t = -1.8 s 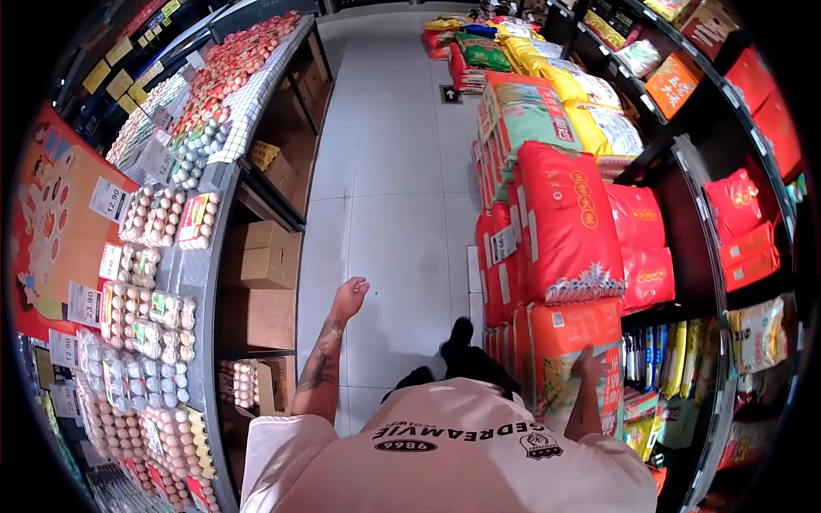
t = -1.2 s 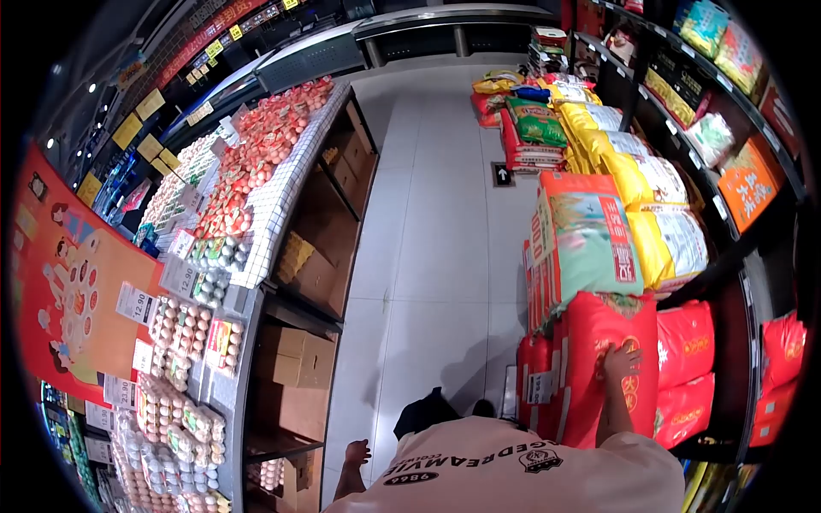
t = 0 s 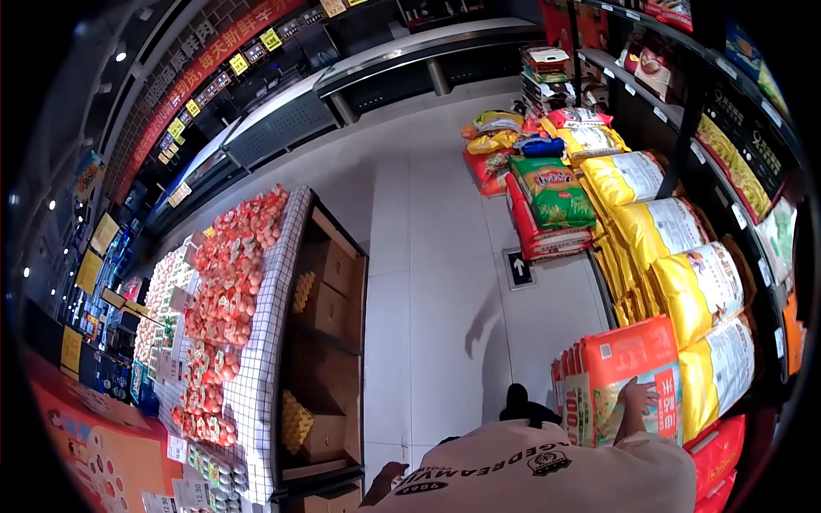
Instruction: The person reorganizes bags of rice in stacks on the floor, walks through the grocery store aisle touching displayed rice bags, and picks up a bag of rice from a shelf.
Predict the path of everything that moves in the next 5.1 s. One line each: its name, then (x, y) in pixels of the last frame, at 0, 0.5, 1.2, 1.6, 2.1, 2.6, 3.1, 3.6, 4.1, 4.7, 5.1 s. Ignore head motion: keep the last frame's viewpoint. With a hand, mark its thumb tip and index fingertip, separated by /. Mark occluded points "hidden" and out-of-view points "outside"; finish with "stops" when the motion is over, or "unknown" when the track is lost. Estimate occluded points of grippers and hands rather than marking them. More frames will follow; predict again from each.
left hand: (407, 473)/(407, 474) (416, 365)/(415, 358) (388, 235)/(387, 232) (395, 230)/(395, 235) (406, 183)/(407, 186) (403, 130)/(403, 135) (424, 133)/(423, 136) (444, 112)/(442, 114) (480, 119)/(480, 123) (467, 117)/(470, 119) (462, 144)/(462, 147)
right hand: (637, 379)/(658, 384) (531, 246)/(542, 227) (546, 263)/(565, 266) (503, 166)/(508, 171) (477, 129)/(481, 133) (507, 159)/(505, 164) (503, 111)/(506, 116) (487, 148)/(484, 154) (443, 148)/(443, 155) (425, 175)/(423, 181) (424, 195)/(424, 201)

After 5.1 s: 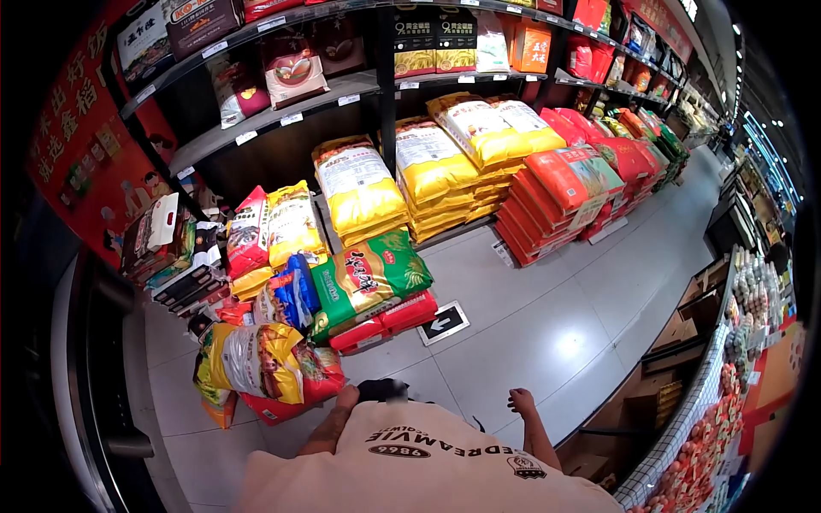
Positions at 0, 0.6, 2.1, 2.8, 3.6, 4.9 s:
left hand: (356, 386)/(355, 389) (419, 327)/(411, 329) (467, 223)/(457, 230) (412, 168)/(407, 172) (409, 219)/(407, 225) (545, 201)/(540, 195)
right hand: (510, 391)/(509, 392) (538, 415)/(536, 421) (566, 213)/(565, 218) (524, 179)/(525, 185) (522, 172)/(523, 179) (623, 291)/(620, 296)

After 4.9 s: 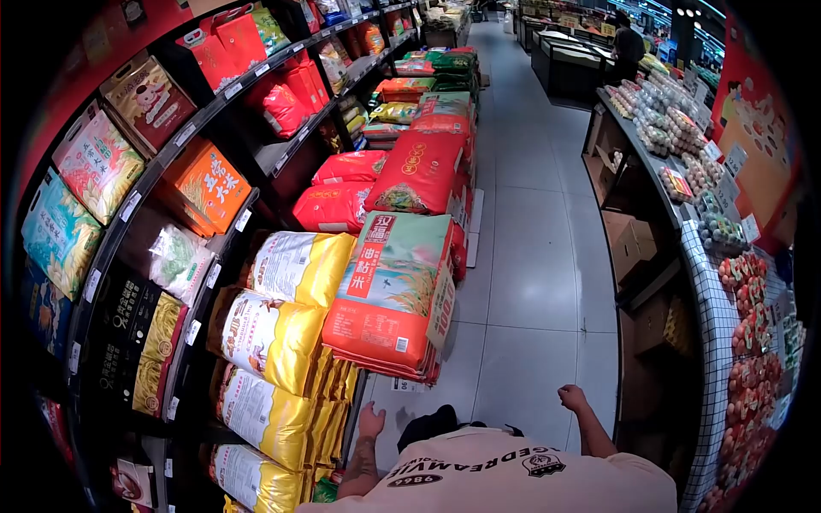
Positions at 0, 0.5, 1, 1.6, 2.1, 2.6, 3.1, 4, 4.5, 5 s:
left hand: (384, 411)/(373, 402) (405, 300)/(396, 286) (435, 205)/(429, 191) (443, 181)/(433, 177) (459, 116)/(453, 111) (470, 113)/(457, 106) (467, 105)/(455, 102) (492, 77)/(491, 80) (474, 88)/(470, 91) (488, 81)/(487, 84)
right hand: (559, 391)/(560, 392) (562, 348)/(563, 352) (565, 305)/(566, 310) (560, 168)/(560, 173) (564, 178)/(567, 184) (544, 148)/(545, 153) (538, 114)/(539, 118) (552, 99)/(552, 102) (539, 90)/(541, 93) (517, 61)/(518, 63)

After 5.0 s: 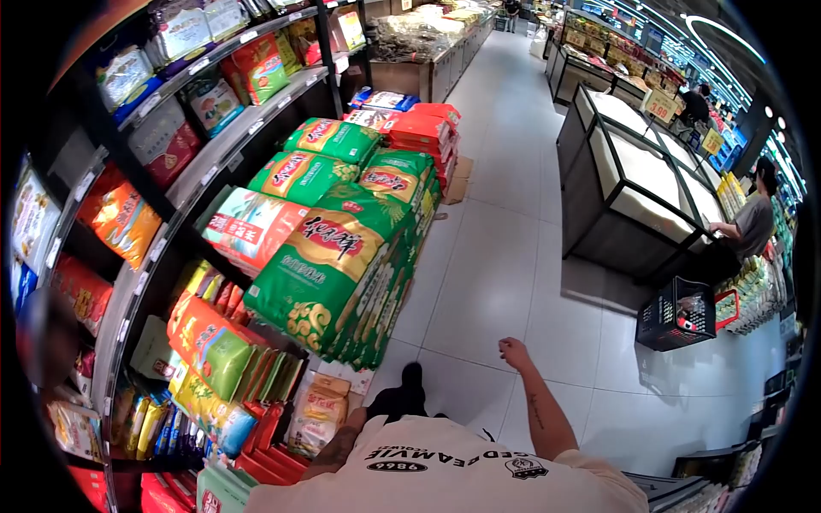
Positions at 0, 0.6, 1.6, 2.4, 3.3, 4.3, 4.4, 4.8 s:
yellow and white Arawana rice bag: (349, 29) (349, 29) (349, 29) (349, 29) (349, 29) (349, 31) (352, 28) (373, 18)
left hand: (369, 413)/(368, 413) (412, 231)/(410, 228) (399, 211)/(389, 216) (438, 113)/(434, 118) (440, 119)/(441, 125) (480, 101)/(484, 104) (472, 96)/(475, 97) (446, 92)/(447, 97)
right hand: (499, 343)/(500, 343) (554, 363)/(551, 368) (510, 142)/(511, 146) (518, 132)/(520, 137) (427, 38)/(424, 38) (343, 15)/(340, 13) (347, 14)/(344, 11) (371, 6)/(370, 6)

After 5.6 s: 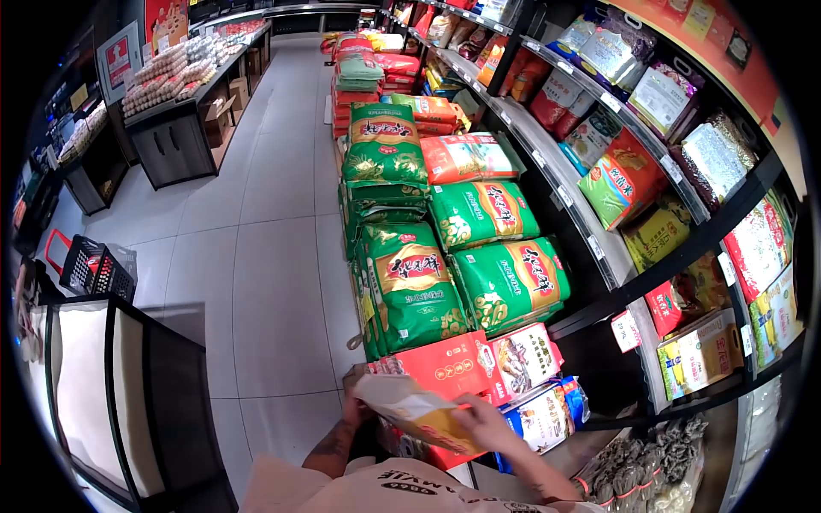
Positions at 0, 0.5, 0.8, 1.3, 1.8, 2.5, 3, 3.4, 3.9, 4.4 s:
yellow and white Arawana rice bag: (421, 412) (388, 396) (348, 347) (275, 275) (257, 179) (282, 111) (279, 92) (275, 76) (282, 62) (288, 53)
left hand: (353, 388)/(367, 392) (298, 379)/(320, 372) (257, 348)/(279, 343) (212, 247)/(224, 251) (216, 152)/(222, 158) (259, 85)/(264, 91) (259, 74)/(263, 79) (254, 66)/(259, 69) (267, 47)/(270, 51) (276, 41)/(278, 45)
right hand: (454, 412)/(453, 406) (435, 400)/(428, 378) (387, 291)/(385, 289) (312, 219)/(310, 225) (288, 130)/(288, 131) (303, 78)/(307, 80) (300, 63)/(303, 65) (293, 46)/(294, 48) (298, 39)/(300, 41) (305, 34)/(306, 35)

